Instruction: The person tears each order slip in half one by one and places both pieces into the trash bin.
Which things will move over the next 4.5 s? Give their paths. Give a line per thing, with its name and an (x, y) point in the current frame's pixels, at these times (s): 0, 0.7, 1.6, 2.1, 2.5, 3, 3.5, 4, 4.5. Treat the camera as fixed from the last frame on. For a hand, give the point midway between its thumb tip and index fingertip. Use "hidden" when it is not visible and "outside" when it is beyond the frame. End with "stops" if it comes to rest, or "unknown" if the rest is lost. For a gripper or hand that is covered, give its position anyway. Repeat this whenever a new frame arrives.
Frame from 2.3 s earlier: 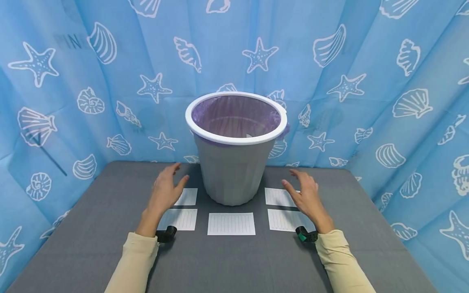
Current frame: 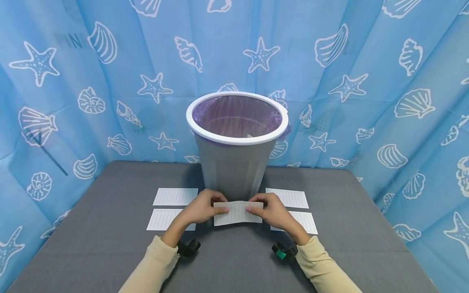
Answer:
white lined order slip: (237, 212) (239, 180) (239, 188) (238, 192) (237, 192) (230, 191) (215, 185) (206, 174) (189, 122)
left hand: (234, 209) (233, 177) (240, 177) (241, 178) (240, 177) (234, 173) (224, 167) (214, 155) (201, 101)
right hand: (251, 208) (258, 174) (249, 177) (247, 179) (247, 179) (253, 175) (263, 170) (275, 158) (303, 105)

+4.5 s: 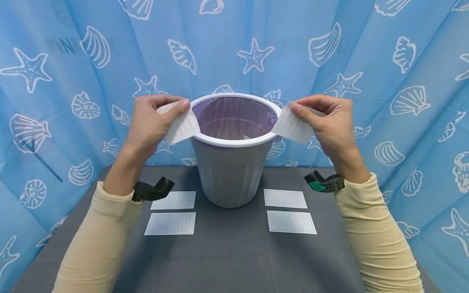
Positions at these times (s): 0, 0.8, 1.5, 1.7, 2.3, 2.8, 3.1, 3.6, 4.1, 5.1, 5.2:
white lined order slip: (183, 125) (207, 78) (223, 95) (242, 131) hidden hidden hidden hidden hidden hidden hidden
left hand: (194, 103) (220, 56) (229, 76) (229, 77) (211, 83) (186, 100) (177, 124) (187, 167) (184, 181) (161, 218) (162, 219)
right hand: (297, 106) (264, 67) (253, 74) (252, 75) (267, 78) (288, 93) (300, 116) (292, 161) (286, 171) (243, 203) (237, 209)

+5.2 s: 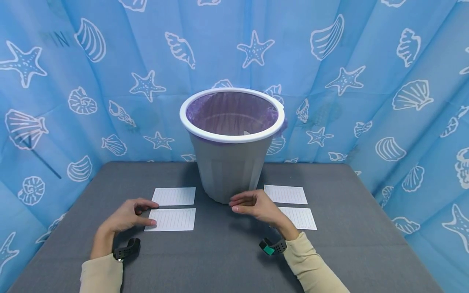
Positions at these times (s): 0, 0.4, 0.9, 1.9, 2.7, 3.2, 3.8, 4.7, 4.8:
white lined order slip: (171, 220) (171, 219) (169, 220) (183, 217) (217, 201) (236, 191) (238, 193) stops
left hand: (162, 216) (164, 218) (163, 220) (180, 211) (214, 191) (234, 181) (239, 183) stops
right hand: (237, 205) (214, 216) (197, 211) (198, 208) (232, 189) (252, 180) (249, 183) (246, 183) (246, 183)

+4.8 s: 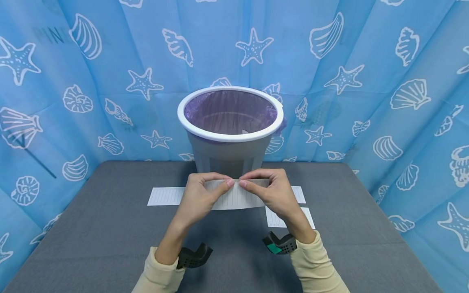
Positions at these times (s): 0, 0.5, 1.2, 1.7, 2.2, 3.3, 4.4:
white lined order slip: (237, 196) (235, 198) (234, 196) (231, 194) (220, 191) (212, 190) (149, 95)
left hand: (239, 182) (237, 182) (235, 180) (232, 177) (226, 174) (220, 172) (158, 75)
right hand: (244, 183) (243, 184) (243, 181) (246, 179) (249, 177) (259, 173) (311, 83)

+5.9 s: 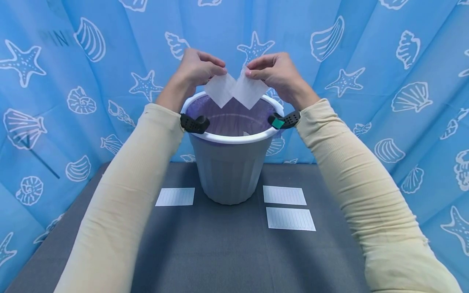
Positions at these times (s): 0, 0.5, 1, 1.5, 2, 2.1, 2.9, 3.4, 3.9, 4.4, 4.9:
left hand: (231, 68) (226, 70) (195, 78) (178, 109) (186, 150) (187, 156) (202, 175) (221, 186) (238, 196) (243, 201) (245, 204)
right hand: (250, 72) (256, 75) (286, 82) (300, 118) (302, 158) (302, 164) (307, 188) (303, 202) (298, 211) (294, 217) (286, 216)

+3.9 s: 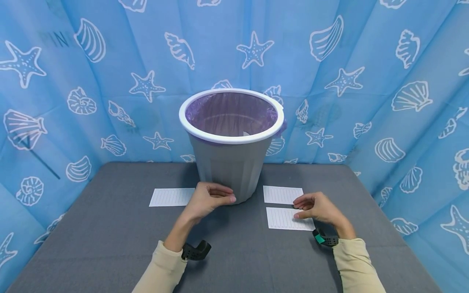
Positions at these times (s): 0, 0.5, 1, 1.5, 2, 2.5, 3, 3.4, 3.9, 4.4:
white lined order slip: (289, 219) (288, 219) (280, 221) (269, 217) (253, 215) (244, 201) (236, 194) (236, 192) (235, 195) (233, 197)
left hand: (238, 196) (242, 201) (244, 203) (246, 203) (254, 206) (241, 191) (235, 183) stops
right hand: (298, 211) (294, 217) (286, 216) (276, 210) (262, 208) (256, 192) (247, 182) (245, 184) stops

